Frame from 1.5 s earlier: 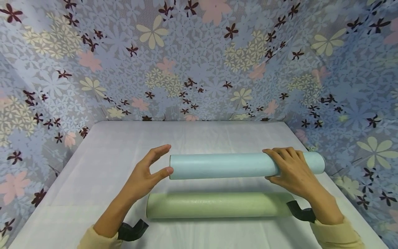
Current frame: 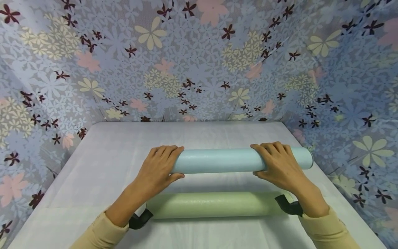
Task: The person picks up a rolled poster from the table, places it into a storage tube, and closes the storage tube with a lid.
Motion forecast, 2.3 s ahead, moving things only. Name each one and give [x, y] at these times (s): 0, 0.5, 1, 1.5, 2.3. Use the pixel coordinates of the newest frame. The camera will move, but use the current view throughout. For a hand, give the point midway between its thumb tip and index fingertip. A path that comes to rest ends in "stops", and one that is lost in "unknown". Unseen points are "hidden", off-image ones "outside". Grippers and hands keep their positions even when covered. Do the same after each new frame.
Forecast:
light blue storage tube: [236, 160] [227, 164] [216, 165] [211, 168] hidden
left hand: [189, 163] [184, 165] [179, 165] [177, 167] unknown
right hand: [257, 160] [251, 162] [240, 165] [235, 169] unknown

